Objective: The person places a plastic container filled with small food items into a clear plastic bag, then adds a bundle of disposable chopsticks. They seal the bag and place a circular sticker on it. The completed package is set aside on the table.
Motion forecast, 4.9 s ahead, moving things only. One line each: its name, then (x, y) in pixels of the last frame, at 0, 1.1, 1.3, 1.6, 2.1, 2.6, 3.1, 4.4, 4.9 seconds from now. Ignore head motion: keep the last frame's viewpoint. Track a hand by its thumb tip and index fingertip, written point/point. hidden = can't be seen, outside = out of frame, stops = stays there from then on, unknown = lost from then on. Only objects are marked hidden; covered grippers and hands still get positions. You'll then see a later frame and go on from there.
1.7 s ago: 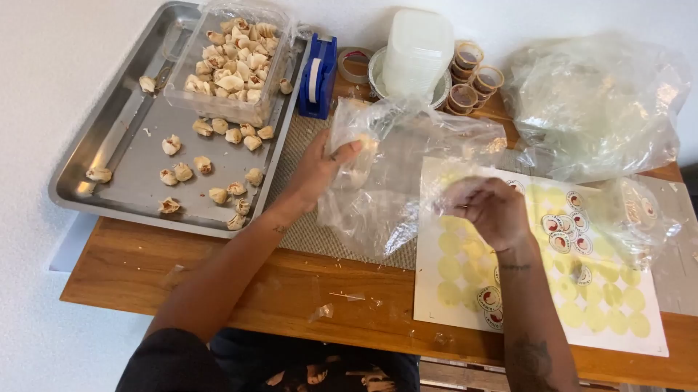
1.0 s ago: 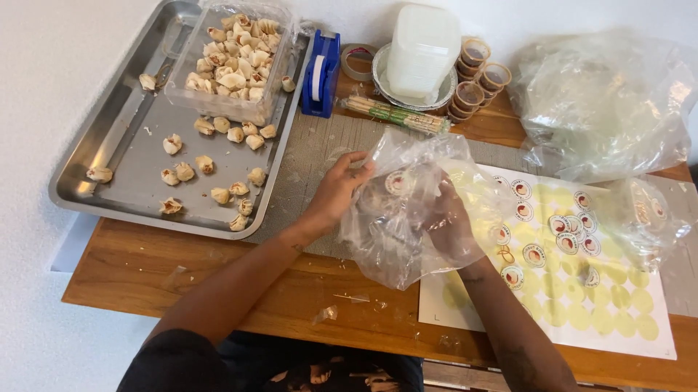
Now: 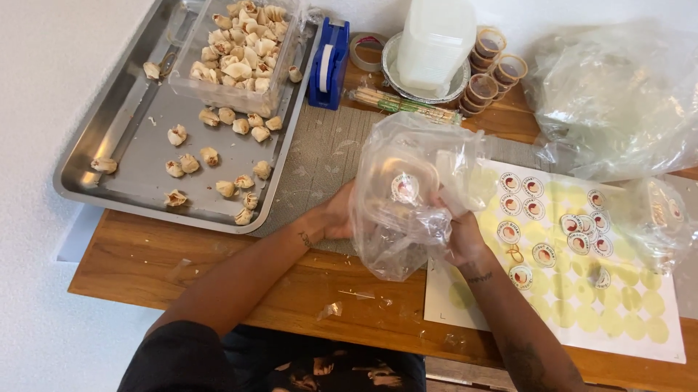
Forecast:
clear lidded food container with round sticker: (400, 191) (385, 204) (389, 210) stops
clear plastic bag: (412, 196) (423, 223) (417, 225) (416, 245) stops
bundle of wrapped chopsticks: (406, 107) (406, 107) (406, 107) (401, 119) (416, 145) (409, 128) (398, 142) (410, 129) (414, 127)
brown rubber band: hidden hidden hidden hidden (388, 144) (394, 125) (379, 138) (381, 124) (369, 118)
left hand: (384, 165)/(400, 170) (388, 238)/(403, 202) (390, 241)/(430, 198) (401, 273)/(411, 271) (393, 187)/(416, 129) (363, 141)/(370, 120) (390, 162)/(395, 123) (368, 137)/(376, 107) (372, 135)/(376, 111)
right hand: (432, 193)/(423, 181) (452, 132)/(454, 113) (423, 136)/(449, 105) (423, 138)/(429, 117) (430, 144)/(432, 125) (438, 127)/(447, 115) (414, 135)/(417, 127) (444, 121)/(447, 120) (453, 119)/(455, 118)

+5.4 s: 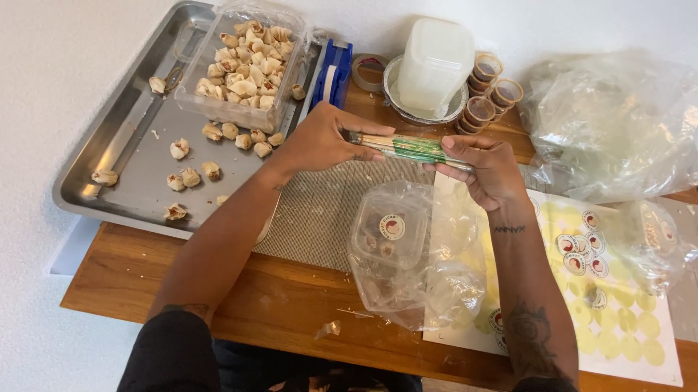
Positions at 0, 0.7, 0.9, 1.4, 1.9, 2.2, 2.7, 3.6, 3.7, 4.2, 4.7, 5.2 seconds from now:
bundle of wrapped chopsticks: (411, 149) (424, 141) (414, 149) (432, 132) (489, 101) (465, 111) (440, 121) (375, 184) (375, 187) (379, 161) (349, 135) (366, 122)
single wrapped pair of chopsticks: hidden hidden hidden (418, 116) (394, 158) (389, 176) stops
brown rubber band: (361, 138) (347, 179) (343, 188) (343, 188) (343, 188) (343, 188) (344, 188) (395, 150) (400, 149) (411, 149) (422, 148) (432, 148)
left hand: (384, 160)/(391, 130) (358, 171)/(373, 115) (383, 156)/(387, 130) (364, 104)/(365, 99) (364, 134)/(360, 139) (354, 168)/(357, 163) (345, 196)/(344, 185) (395, 146)/(396, 140) (396, 148)/(397, 141) (392, 156)/(398, 123) (365, 100)/(372, 142) (383, 124)/(360, 157)
right hand: (446, 139)/(446, 140) (459, 133)/(461, 135) (444, 138)/(448, 139) (490, 108)/(470, 125) (525, 112)/(519, 115) (508, 111)/(494, 119) (484, 116)/(477, 124) (416, 155)/(409, 161) (417, 157)/(404, 148) (425, 149)/(414, 151) (414, 140)/(401, 154) (431, 143)/(434, 145)

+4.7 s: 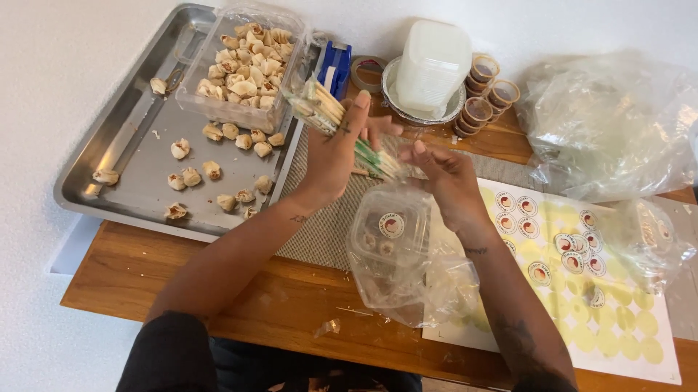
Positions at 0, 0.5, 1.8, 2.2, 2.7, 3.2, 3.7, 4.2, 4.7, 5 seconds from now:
bundle of wrapped chopsticks: (349, 133) (365, 121) (361, 184) (396, 162) (392, 145) (384, 157) (394, 160) (370, 155) (361, 148) (365, 155)
brown rubber band: (420, 146) (430, 146) hidden (453, 150) hidden hidden hidden (438, 137) (435, 136) (452, 144)
left hand: (365, 98)/(371, 140) (382, 122)/(360, 156) (419, 206)/(389, 173) (372, 176)/(361, 155) (384, 113)/(386, 111) (375, 108)/(382, 130) (403, 200)/(419, 121) (360, 151)/(354, 166) (365, 147)/(351, 159) (363, 145)/(355, 156)
right hand: (413, 139)/(400, 153) (430, 142)/(432, 145) (399, 156)/(392, 152) (454, 130)/(448, 134) (434, 141)/(437, 138) (412, 151)/(417, 144) (405, 146)/(417, 140) (453, 119)/(437, 124) (446, 129)/(452, 134) (480, 117)/(462, 110)

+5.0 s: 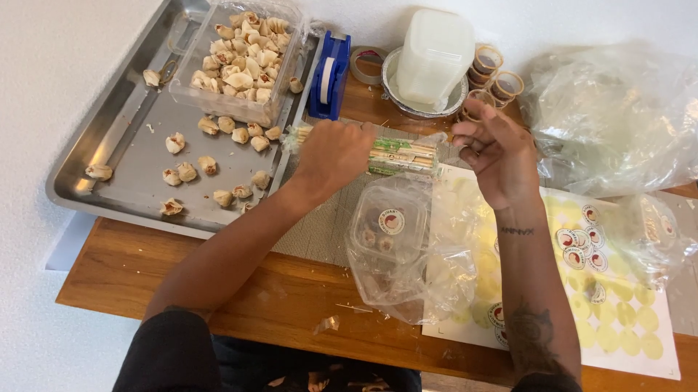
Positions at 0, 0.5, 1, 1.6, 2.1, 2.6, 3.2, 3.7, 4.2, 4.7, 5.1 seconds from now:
bundle of wrapped chopsticks: (365, 150) (364, 144) (363, 148) (370, 147) (353, 137) (364, 148) (380, 163) (379, 147) (372, 117) (358, 104) (371, 125)
brown rubber band: (456, 139) (426, 140) (434, 143) (429, 164) (464, 149) (436, 167) (429, 161) (422, 155) (415, 118) (425, 137) (406, 103)
left hand: (364, 140)/(356, 151) (366, 146)/(356, 148) (361, 137)/(354, 151) (362, 134)/(361, 145) (350, 128)/(349, 140) (360, 134)/(356, 145) (405, 183)/(433, 161) (392, 155)/(413, 124) (383, 122)/(393, 77) (371, 106)/(366, 85) (379, 131)/(379, 91)
right hand: (485, 111)/(465, 104) (429, 142)/(426, 145) (417, 164)/(427, 124) (416, 193)/(426, 137) (437, 173)/(462, 106) (424, 196)/(437, 150) (407, 191)/(416, 164) (407, 181)/(418, 147) (444, 142)/(424, 155) (503, 163)/(502, 128) (461, 128)/(431, 110)

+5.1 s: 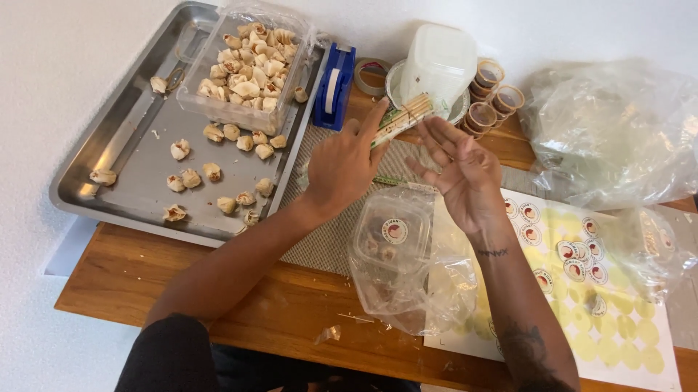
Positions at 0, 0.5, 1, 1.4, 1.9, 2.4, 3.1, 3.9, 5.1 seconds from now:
bundle of wrapped chopsticks: (376, 135) (378, 165) (379, 162) (364, 151) (366, 148) (373, 170) (366, 182) (375, 180) (389, 181)
brown rubber band: (412, 114) (429, 166) (429, 173) (421, 152) (418, 151) (411, 168) (404, 177) (410, 176) (414, 175)
left hand: (384, 140)/(385, 102) (420, 187)/(377, 161) (411, 189)/(379, 159) (410, 169)/(370, 154) (405, 169)/(367, 149) (420, 195)/(399, 139) (403, 194)/(419, 164) (399, 195)/(389, 175) (417, 200)/(418, 156)
right hand: (467, 140)/(436, 121) (470, 126)/(425, 137) (447, 155)/(443, 158) (433, 149)/(432, 137) (421, 165)/(422, 127) (421, 160)/(415, 150) (416, 167)/(410, 171) (425, 162)/(423, 163) (434, 161)/(434, 159)

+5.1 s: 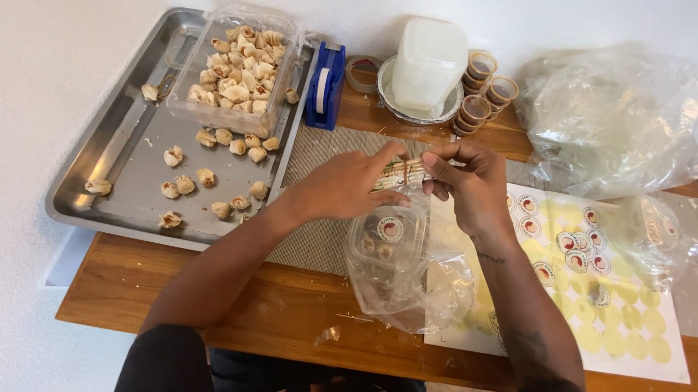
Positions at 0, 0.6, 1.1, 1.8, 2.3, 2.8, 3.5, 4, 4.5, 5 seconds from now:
bundle of wrapped chopsticks: (380, 180) (429, 173) (438, 179) (431, 158) (423, 150) (393, 154) (386, 172) (403, 148) (406, 130) (396, 127)
brown rubber band: (405, 173) hidden hidden (450, 140) (449, 125) (386, 154) (390, 173) (427, 154) (406, 130) (401, 130)
left hand: (408, 198)/(407, 153) (412, 207)/(405, 210) (422, 203)/(416, 214) (419, 198)/(412, 213) (417, 193)/(403, 207) (356, 160)/(342, 153) (363, 172)/(357, 160) (368, 157)/(372, 131) (353, 173)/(356, 169) (356, 174)/(356, 173)
right hand: (424, 157)/(424, 156) (479, 124)/(450, 159) (479, 123)/(454, 157) (431, 147)/(408, 161) (414, 156)/(391, 158) (435, 152)/(438, 129) (408, 183)/(401, 164) (444, 167)/(437, 145) (451, 146)/(454, 135) (412, 180)/(407, 175)

